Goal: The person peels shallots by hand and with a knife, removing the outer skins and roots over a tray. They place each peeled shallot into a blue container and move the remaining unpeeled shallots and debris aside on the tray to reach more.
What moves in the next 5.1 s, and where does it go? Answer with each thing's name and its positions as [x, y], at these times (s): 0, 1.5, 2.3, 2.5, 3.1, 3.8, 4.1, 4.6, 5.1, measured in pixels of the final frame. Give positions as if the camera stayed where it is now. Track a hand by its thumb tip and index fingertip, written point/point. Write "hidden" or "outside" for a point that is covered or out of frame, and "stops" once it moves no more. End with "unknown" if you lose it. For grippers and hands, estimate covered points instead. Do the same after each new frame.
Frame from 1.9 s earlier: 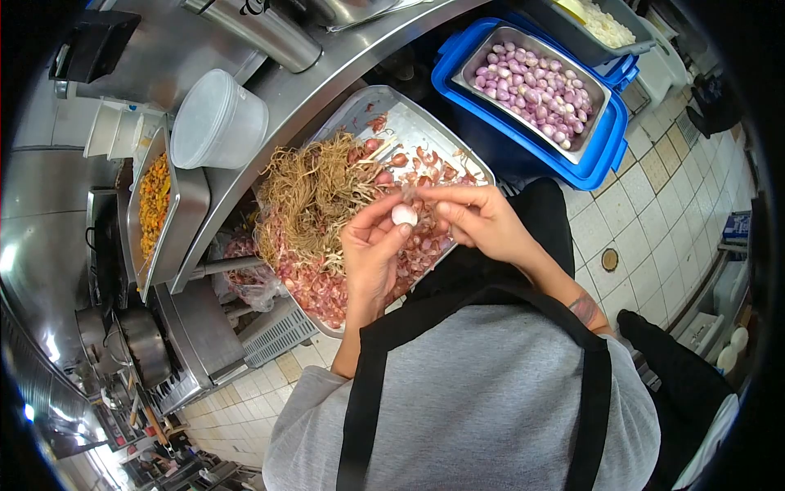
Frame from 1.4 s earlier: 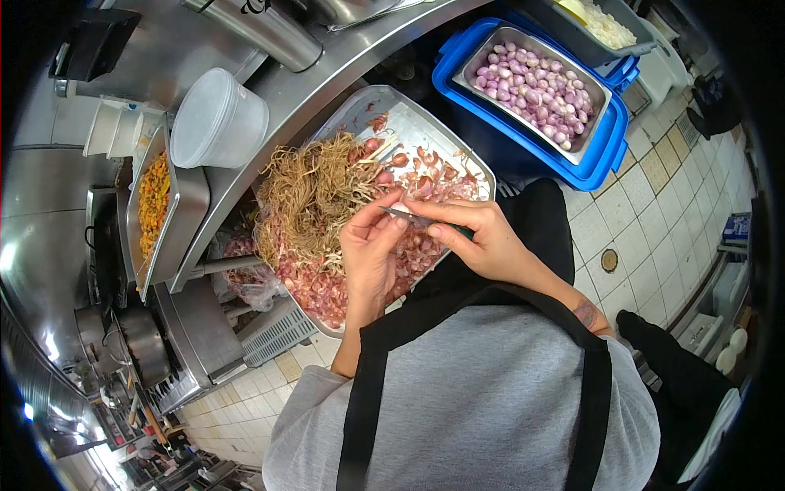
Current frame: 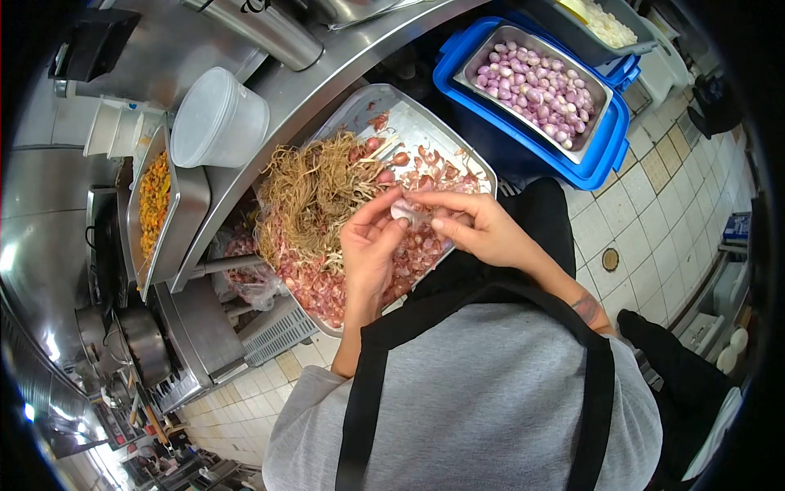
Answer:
green-handled paring knife: [432, 214] [446, 185] [458, 184] [459, 196] [456, 178] [430, 187] [394, 217] stops
small shallot: [402, 211] [398, 205] [494, 86] hidden hidden hidden hidden hidden hidden
small shallot: hidden hidden hidden hidden hidden [353, 184] [356, 207] [365, 214] [368, 211]
left hand: [404, 223]/[395, 191] [398, 217]/[391, 190] [500, 91]/[493, 75] [549, 60]/[528, 28] [388, 177]/[389, 174] [357, 180]/[351, 170] [356, 210]/[351, 198] [365, 220]/[353, 208] [369, 210]/[362, 204]
right hand: [438, 222]/[414, 196] [445, 192]/[431, 173] [457, 199]/[448, 183] [453, 206]/[455, 193] [460, 192]/[461, 174] [430, 186]/[421, 182] [384, 206]/[370, 204] [386, 204]/[375, 199] [386, 205]/[377, 202]

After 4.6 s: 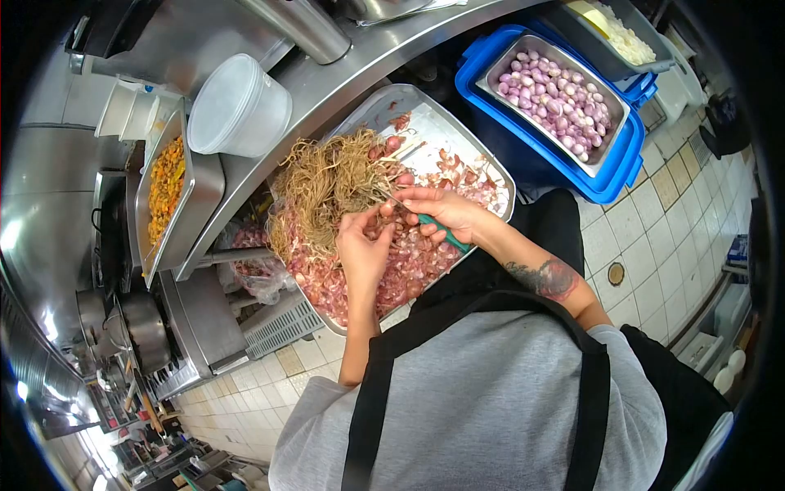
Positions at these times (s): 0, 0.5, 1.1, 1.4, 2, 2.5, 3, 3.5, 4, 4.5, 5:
green-handled paring knife: [418, 216] [417, 215] [442, 182] [435, 204] [447, 197] [464, 211] [461, 207] [482, 198] [463, 210] [485, 188] [465, 209]
small shallot: [384, 214] [388, 211] [404, 182] [411, 185] [431, 197] [436, 190] [432, 193] [442, 197] [434, 197] stops
left hand: [383, 220]/[372, 206] [388, 209]/[382, 204] [382, 193]/[382, 179] [409, 198]/[400, 185] [433, 202]/[423, 189] [440, 198]/[430, 173] [436, 203]/[424, 179] [442, 206]/[437, 178] [434, 205]/[426, 179] [441, 207]/[436, 178] [436, 204]/[428, 176]
right hand: [406, 205]/[395, 200] [406, 206]/[396, 202] [436, 182]/[426, 170] [440, 212]/[430, 187] [453, 200]/[444, 192] [463, 198]/[450, 193] [464, 214]/[449, 181] [483, 186]/[463, 171] [470, 216]/[456, 191] [482, 190]/[467, 172] [474, 216]/[461, 189]

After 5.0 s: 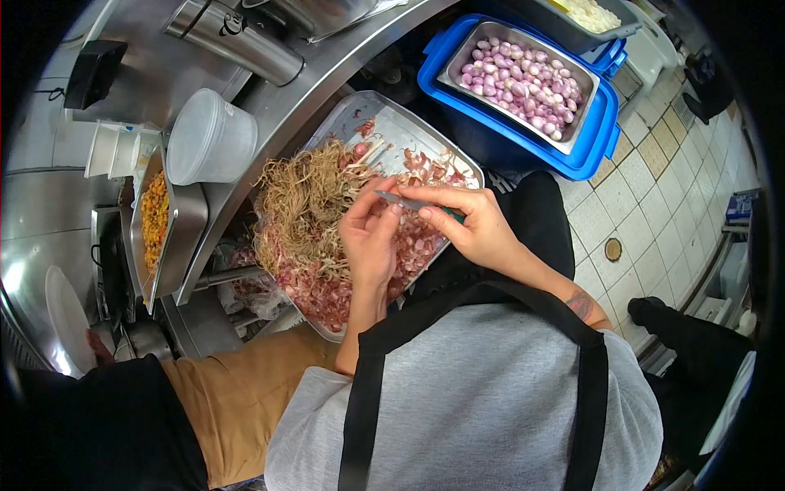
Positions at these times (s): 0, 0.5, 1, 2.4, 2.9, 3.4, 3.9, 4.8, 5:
green-handled paring knife: [417, 205] [440, 183] [422, 201] [436, 201] [432, 201] [445, 190] [436, 205] [445, 207] [445, 207]
small shallot: [392, 199] [394, 193] [396, 195] [411, 198] [408, 198] [402, 191] [394, 190] [404, 193] [404, 192]
left hand: [393, 204]/[383, 178] [395, 201]/[385, 174] [401, 208]/[388, 186] [407, 209]/[399, 184] [408, 209]/[397, 185] [387, 195]/[398, 179] [393, 198]/[393, 180] [401, 200]/[400, 175] [399, 198]/[400, 173]
right hand: [428, 210]/[410, 186] [440, 186]/[424, 171] [430, 209]/[411, 186] [440, 210]/[421, 185] [439, 211]/[420, 187] [448, 198]/[431, 177] [442, 212]/[422, 187] [448, 197]/[423, 185] [446, 198]/[424, 184]

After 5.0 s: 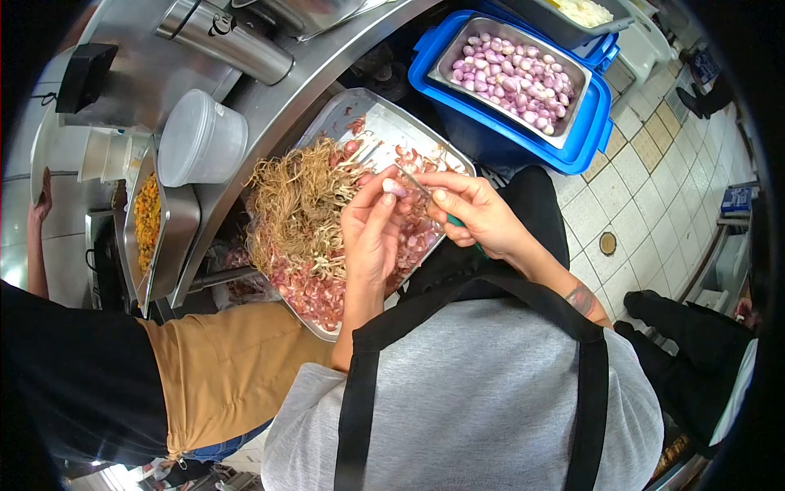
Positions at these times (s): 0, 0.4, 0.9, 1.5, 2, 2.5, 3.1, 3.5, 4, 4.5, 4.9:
left hand: [390, 195]/[390, 169] [396, 199]/[392, 175] [400, 204]/[394, 176] [407, 208]/[400, 179] [404, 204]/[398, 178] [396, 202]/[389, 172] [401, 206]/[388, 178] [404, 204]/[395, 175] [402, 206]/[387, 181] [410, 211]/[395, 183] [404, 204]/[392, 174]
right hand: [437, 194]/[415, 179] [427, 214]/[407, 186] [440, 195]/[416, 181] [438, 203]/[414, 186] [431, 210]/[412, 190] [440, 199]/[423, 174] [435, 206]/[412, 192] [441, 187]/[421, 172] [433, 219]/[413, 195] [443, 203]/[419, 189] [447, 195]/[429, 174]

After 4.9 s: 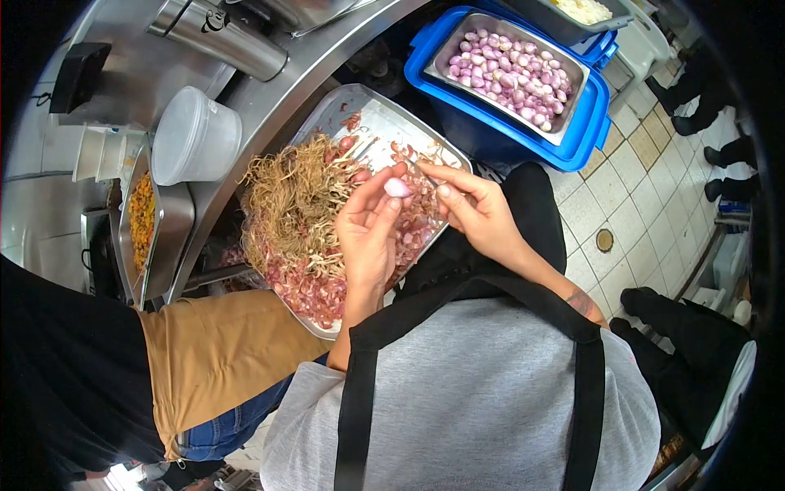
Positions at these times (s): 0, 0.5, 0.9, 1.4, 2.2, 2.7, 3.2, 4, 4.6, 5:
green-handled paring knife: [438, 188] [421, 204] [447, 191] [420, 202] [427, 188] [393, 200] [341, 234] [331, 264] [334, 258] [326, 271]
small shallot: [396, 188] [390, 193] [398, 192] [394, 188] [376, 184] [341, 208] [318, 239] [312, 263] [313, 267] [307, 271]
left hand: [399, 201]/[387, 170] [395, 201]/[379, 181] [395, 203]/[388, 174] [396, 198]/[381, 173] [378, 193]/[367, 170] [344, 215]/[333, 193] [308, 247]/[311, 229] [309, 268]/[306, 252] [308, 276]/[309, 257] [301, 276]/[300, 259]
right hand: [443, 192]/[424, 171] [429, 213]/[412, 189] [449, 182]/[429, 165] [430, 209]/[410, 188] [440, 196]/[424, 174] [406, 210]/[389, 190] [347, 240]/[331, 220] [337, 272]/[317, 253] [331, 253]/[317, 247] [333, 275]/[310, 263]

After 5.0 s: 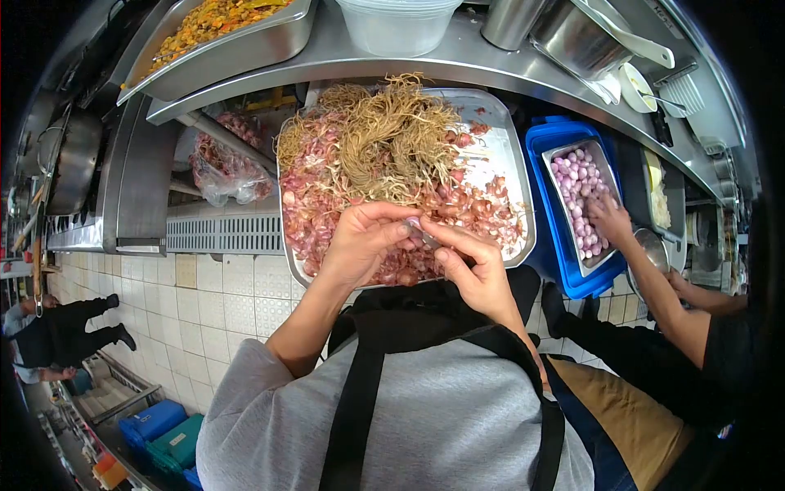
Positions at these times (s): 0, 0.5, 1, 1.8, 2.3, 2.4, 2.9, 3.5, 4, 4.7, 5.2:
green-handled paring knife: [435, 244] [448, 237] [463, 221] [476, 229] [482, 234] [481, 233] [485, 240] [421, 211] [423, 211] [455, 205] [442, 217]
small shallot: [413, 227] [420, 226] [415, 222] [617, 182] hidden hidden hidden hidden hidden hidden hidden
small shallot: hidden hidden hidden hidden hidden hidden [451, 186] [401, 189] [403, 194] [406, 182] [422, 195]
left hand: [402, 227]/[414, 210] [409, 230]/[422, 208] [404, 225]/[420, 207] [618, 201]/[622, 181] [450, 182]/[453, 176] [449, 187]/[452, 179] [447, 196]/[453, 183] [405, 197]/[398, 180] [410, 199]/[405, 185] [395, 185]/[401, 161] [423, 209]/[412, 184]
right hand: [437, 254]/[427, 224] [451, 230]/[438, 206] [463, 224]/[460, 201] [475, 248]/[475, 237] [483, 235]/[480, 216] [482, 236]/[479, 218] [489, 236]/[484, 219] [423, 199]/[412, 185] [421, 194]/[416, 196] [461, 192]/[448, 174] [443, 229]/[441, 195]

